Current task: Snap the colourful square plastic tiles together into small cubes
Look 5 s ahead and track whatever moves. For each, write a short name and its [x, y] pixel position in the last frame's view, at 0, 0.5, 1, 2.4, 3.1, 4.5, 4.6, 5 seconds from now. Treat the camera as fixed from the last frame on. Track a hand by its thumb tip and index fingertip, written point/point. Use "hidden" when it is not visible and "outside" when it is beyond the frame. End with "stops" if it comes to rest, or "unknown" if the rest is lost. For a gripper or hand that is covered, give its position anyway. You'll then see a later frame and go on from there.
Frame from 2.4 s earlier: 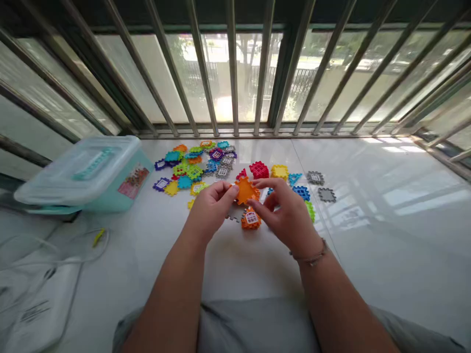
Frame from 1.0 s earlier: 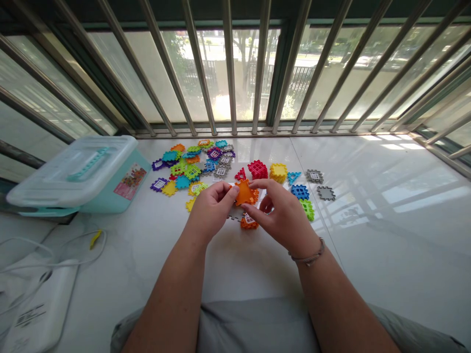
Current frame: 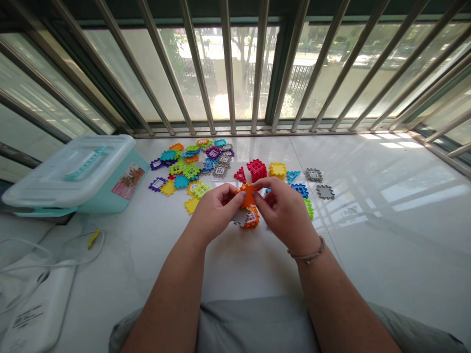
right hand: [256, 194]/[254, 190] [249, 199]/[251, 192] [242, 205]/[247, 192] [247, 203]/[247, 195] stops

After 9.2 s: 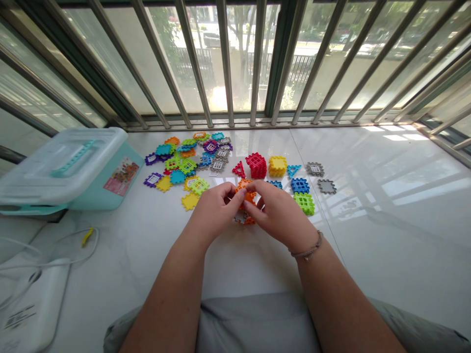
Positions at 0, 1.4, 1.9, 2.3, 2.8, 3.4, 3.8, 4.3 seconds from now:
orange square tile: [247, 191] [247, 191] [247, 191] [247, 191] [244, 194] [247, 188] [262, 172] [260, 176]
grey square tile: [240, 215] [240, 215] [240, 215] [240, 215] [234, 212] [240, 219] [228, 194] [228, 189]
left hand: [247, 191]/[237, 205] [247, 191]/[236, 206] [248, 191]/[237, 206] [247, 191]/[237, 205] [240, 182]/[237, 196] [248, 184]/[242, 199] [236, 175]/[228, 186] [234, 186]/[226, 183]
right hand: [246, 203]/[244, 194] [246, 203]/[244, 195] [246, 203]/[244, 195] [246, 203]/[244, 194] [236, 207]/[239, 187] [242, 199]/[248, 183] [256, 182]/[271, 165] [251, 187]/[270, 169]

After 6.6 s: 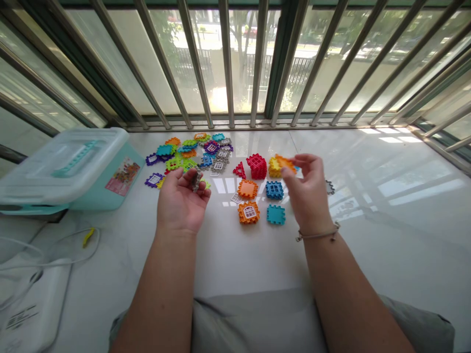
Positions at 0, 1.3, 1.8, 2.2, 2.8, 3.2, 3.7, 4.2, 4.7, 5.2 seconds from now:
orange square tile: [286, 164] [247, 188] stops
grey square tile: [196, 180] [217, 186] [222, 190] [234, 194] [229, 185] [232, 191] [237, 185] [236, 185] [236, 188] [240, 192]
left hand: [187, 167]/[191, 173] [220, 176]/[218, 179] [226, 178]/[224, 182] [239, 182]/[234, 187] [226, 174]/[229, 177] [229, 177]/[235, 182] [239, 179]/[235, 172] [238, 177]/[231, 171] [241, 178]/[234, 174] [251, 187]/[247, 179]
right hand: [283, 170]/[295, 162] [246, 196]/[255, 192] [247, 195]/[255, 192] [249, 193]/[255, 191] [231, 204]/[239, 191] [231, 204]/[242, 191] [239, 200]/[248, 192] [234, 197]/[250, 191] [234, 201]/[244, 188] [239, 205]/[240, 193]

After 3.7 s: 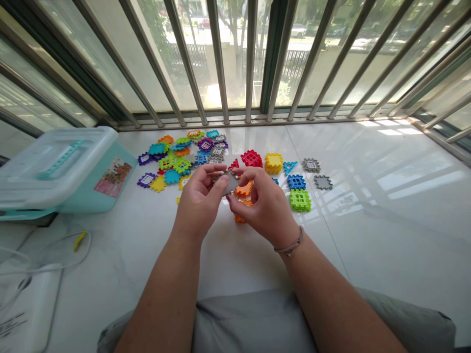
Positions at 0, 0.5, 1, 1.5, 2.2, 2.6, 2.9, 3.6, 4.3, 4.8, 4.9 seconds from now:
grey square tile: [230, 182] [228, 183] [228, 186] [233, 190] [319, 154] [288, 159] [269, 166] [237, 184] [237, 182] [229, 181] [227, 181]
left hand: [231, 176]/[227, 169] [230, 174]/[224, 169] [233, 176]/[227, 171] [243, 184]/[241, 176] [198, 165]/[197, 176] [198, 166]/[198, 177] [222, 175]/[222, 181] [236, 177]/[231, 182] [241, 181]/[237, 185] [242, 181]/[236, 181] [239, 179]/[233, 180]
right hand: [232, 198]/[241, 190] [226, 196]/[242, 189] [228, 200]/[236, 186] [233, 203]/[233, 191] [303, 154]/[324, 185] [273, 165]/[305, 190] [285, 155]/[264, 164] [235, 200]/[262, 204] [236, 198]/[262, 203] [244, 193]/[258, 201] [240, 195]/[255, 201]

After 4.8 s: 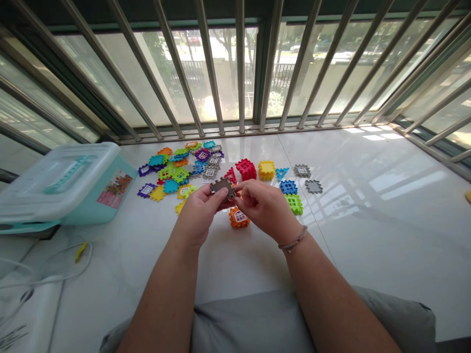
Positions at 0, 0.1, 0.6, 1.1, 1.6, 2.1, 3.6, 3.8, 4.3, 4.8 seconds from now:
grey square tile: [222, 189] [220, 189] [222, 190] [326, 180] [315, 182] [312, 184] hidden [313, 183] stops
bunch of green and teal tiles: [180, 189] [180, 189] [180, 189] [180, 189] [180, 189] [180, 189] [190, 188] [191, 188] [186, 186] [200, 193]
left hand: [234, 188]/[230, 189] [232, 187]/[227, 188] [234, 187]/[226, 186] [222, 181]/[217, 187] [213, 182]/[210, 188] [216, 184]/[213, 191] [201, 189]/[186, 179] [200, 189]/[191, 186] [192, 185]/[185, 183] [199, 173]/[189, 181]
right hand: [238, 199]/[250, 206] [234, 201]/[247, 206] [230, 198]/[243, 204] [319, 183]/[333, 182] [307, 187]/[319, 184] [307, 190]/[319, 185] [278, 174]/[284, 180] [275, 175]/[281, 181] [275, 175]/[281, 181] [240, 189]/[250, 190]

